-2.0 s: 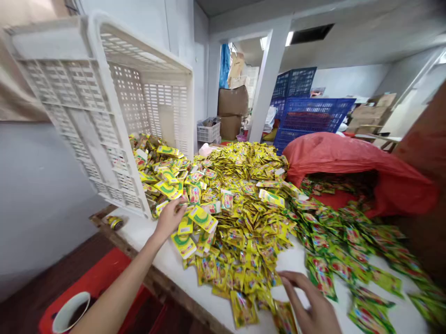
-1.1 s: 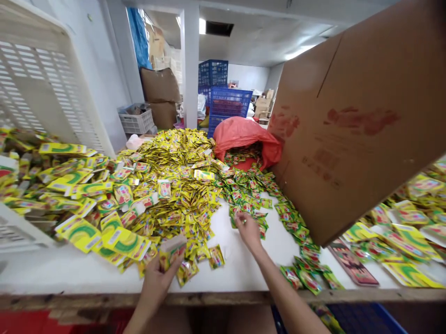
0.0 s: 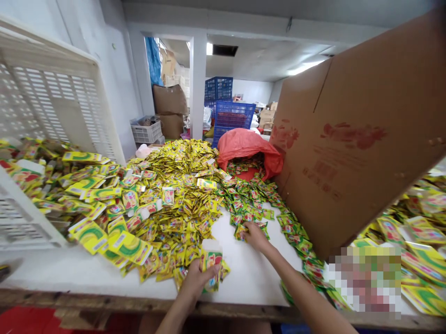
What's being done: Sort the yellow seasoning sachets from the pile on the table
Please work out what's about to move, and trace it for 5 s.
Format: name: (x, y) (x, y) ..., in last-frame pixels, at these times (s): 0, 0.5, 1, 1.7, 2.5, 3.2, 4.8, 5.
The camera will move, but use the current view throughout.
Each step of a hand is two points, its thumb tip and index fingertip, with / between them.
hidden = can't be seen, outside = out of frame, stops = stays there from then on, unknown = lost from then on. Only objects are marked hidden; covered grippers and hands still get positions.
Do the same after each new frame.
small yellow-green seasoning box: (211, 266) (213, 278) (215, 282) (211, 284) (210, 282) (209, 284) hidden hidden
bunch of yellow and green sachets: (242, 232) (217, 247) (217, 257) hidden hidden hidden hidden hidden
left hand: (219, 265)/(218, 263) (223, 276)/(222, 272) (219, 273)/(222, 267) (222, 277)/(221, 264) (208, 268)/(208, 255) (209, 261)/(213, 261) (130, 259)/(149, 235) (126, 255)/(141, 238)
right hand: (243, 232)/(243, 232) (222, 246)/(222, 249) (222, 255)/(223, 259) (214, 263)/(214, 273) (219, 262)/(218, 252) (215, 261)/(214, 265) unknown

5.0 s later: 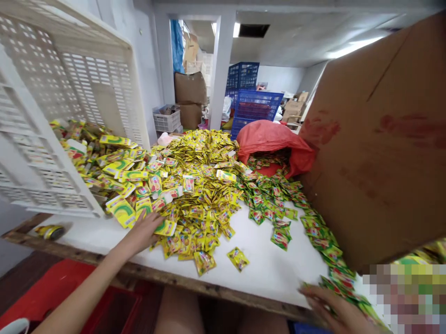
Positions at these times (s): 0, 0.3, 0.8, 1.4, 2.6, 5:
small yellow-green seasoning box: (164, 226) (171, 223) (219, 257) (231, 260) (237, 275) (252, 268)
bunch of yellow and green sachets: (238, 259) (237, 256) (284, 235) (276, 235) (240, 253) hidden
left hand: (153, 232)/(166, 218) (177, 229)/(176, 218) (227, 264)/(225, 259) (238, 268)/(235, 261) (248, 276)/(243, 273) (247, 257)/(241, 251)

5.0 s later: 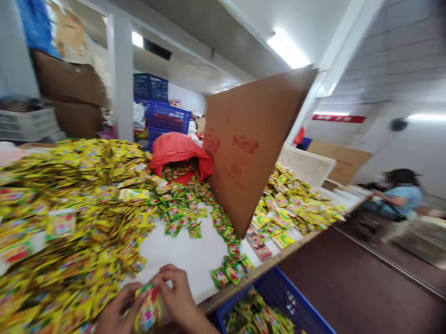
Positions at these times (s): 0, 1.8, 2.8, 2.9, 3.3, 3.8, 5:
small yellow-green seasoning box: hidden outside outside outside (88, 332) (116, 327) outside
bunch of yellow and green sachets: hidden hidden (177, 227) (174, 230) (171, 232) (164, 239) (133, 297)
left hand: (150, 295)/(146, 290) outside outside outside (103, 304)/(100, 295) (140, 301)/(136, 297) (150, 314)/(148, 285)
right hand: (155, 280)/(150, 285) (180, 303)/(180, 295) (174, 223)/(178, 220) (174, 225)/(178, 223) (175, 220)/(177, 222) (160, 237)/(163, 233) (145, 284)/(139, 284)

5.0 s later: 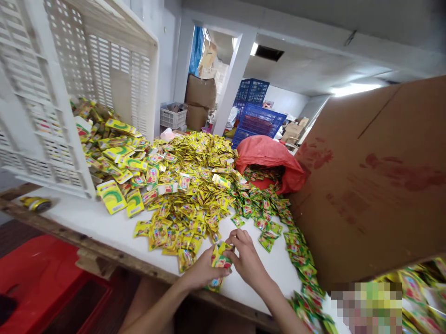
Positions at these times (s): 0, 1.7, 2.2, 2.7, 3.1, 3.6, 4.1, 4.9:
small yellow-green seasoning box: (150, 196) (150, 196) (150, 196) (152, 193) (178, 231) (200, 255) (206, 258) (214, 262)
bunch of yellow and green sachets: hidden hidden hidden hidden (208, 242) (239, 219) (235, 230) (224, 238)
left hand: (230, 273)/(229, 252) (217, 251)/(219, 253) (174, 224)/(176, 215) (161, 200)/(157, 187) (189, 232)/(186, 229) (212, 257)/(209, 258) unknown
right hand: (230, 249)/(226, 246) (224, 254)/(218, 255) unknown

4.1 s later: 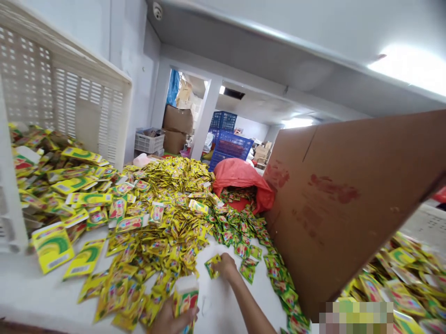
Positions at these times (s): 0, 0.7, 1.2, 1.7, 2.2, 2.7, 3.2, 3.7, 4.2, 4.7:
small yellow-green seasoning box: (85, 259) (85, 259) (85, 259) (85, 259) (85, 259) (85, 259) (85, 259) (85, 259) (85, 259) (93, 254)
small yellow-green seasoning box: (176, 316) (186, 319) (185, 325) (196, 312) (196, 331) (190, 330) (190, 330) (191, 331) outside hidden
bunch of yellow and green sachets: (213, 266) (197, 282) (189, 292) hidden hidden hidden hidden hidden hidden hidden
right hand: (212, 268)/(217, 264) (198, 282)/(197, 279) (196, 294)/(192, 281) (202, 303)/(198, 311) (208, 318)/(204, 318) (202, 312)/(197, 314) (201, 313)/(197, 309) (204, 305)/(200, 311) outside/(225, 323) (193, 331)/(189, 326)

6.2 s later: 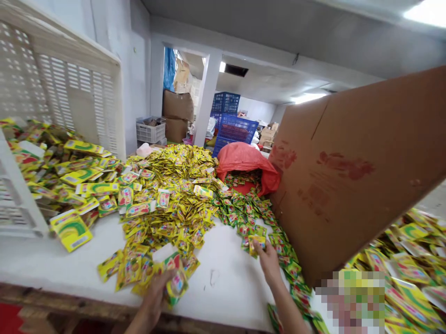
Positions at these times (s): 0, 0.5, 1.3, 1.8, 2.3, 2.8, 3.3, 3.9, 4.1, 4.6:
small yellow-green seasoning box: (172, 276) (197, 272) (198, 298) (202, 298) (206, 289) (214, 297) (215, 297) (212, 295) stops
bunch of yellow and green sachets: (256, 245) (219, 266) (210, 269) (215, 273) (220, 272) (219, 278) (220, 276) (220, 277) (218, 281) hidden
left hand: (181, 266)/(185, 263) (214, 270)/(209, 260) (216, 302)/(212, 293) (220, 305)/(218, 294) (218, 288)/(214, 282) (220, 286)/(219, 280) (223, 287)/(222, 281) (221, 288)/(220, 282) (220, 289)/(219, 284) (218, 287)/(214, 271)
right hand: (254, 237)/(256, 243) (221, 260)/(217, 259) (214, 269)/(210, 268) (215, 277)/(213, 277) (224, 280)/(218, 272) (222, 278)/(221, 274) (222, 289)/(222, 275) (220, 281)/(221, 274) (217, 284)/(219, 292) (219, 282)/(218, 295)

